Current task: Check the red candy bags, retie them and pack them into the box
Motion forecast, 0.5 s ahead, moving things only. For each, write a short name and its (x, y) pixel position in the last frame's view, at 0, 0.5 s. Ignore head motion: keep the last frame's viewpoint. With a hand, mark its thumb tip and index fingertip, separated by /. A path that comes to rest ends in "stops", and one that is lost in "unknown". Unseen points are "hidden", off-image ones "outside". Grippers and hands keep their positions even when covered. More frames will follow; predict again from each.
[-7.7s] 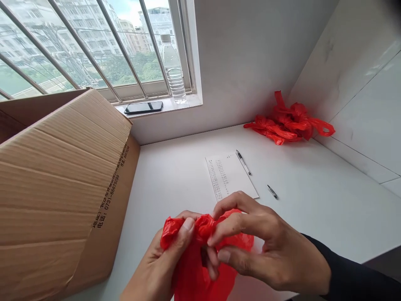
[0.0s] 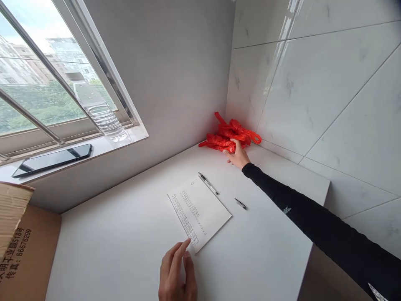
right hand: (224, 150)/(229, 143) (222, 141)/(225, 141)

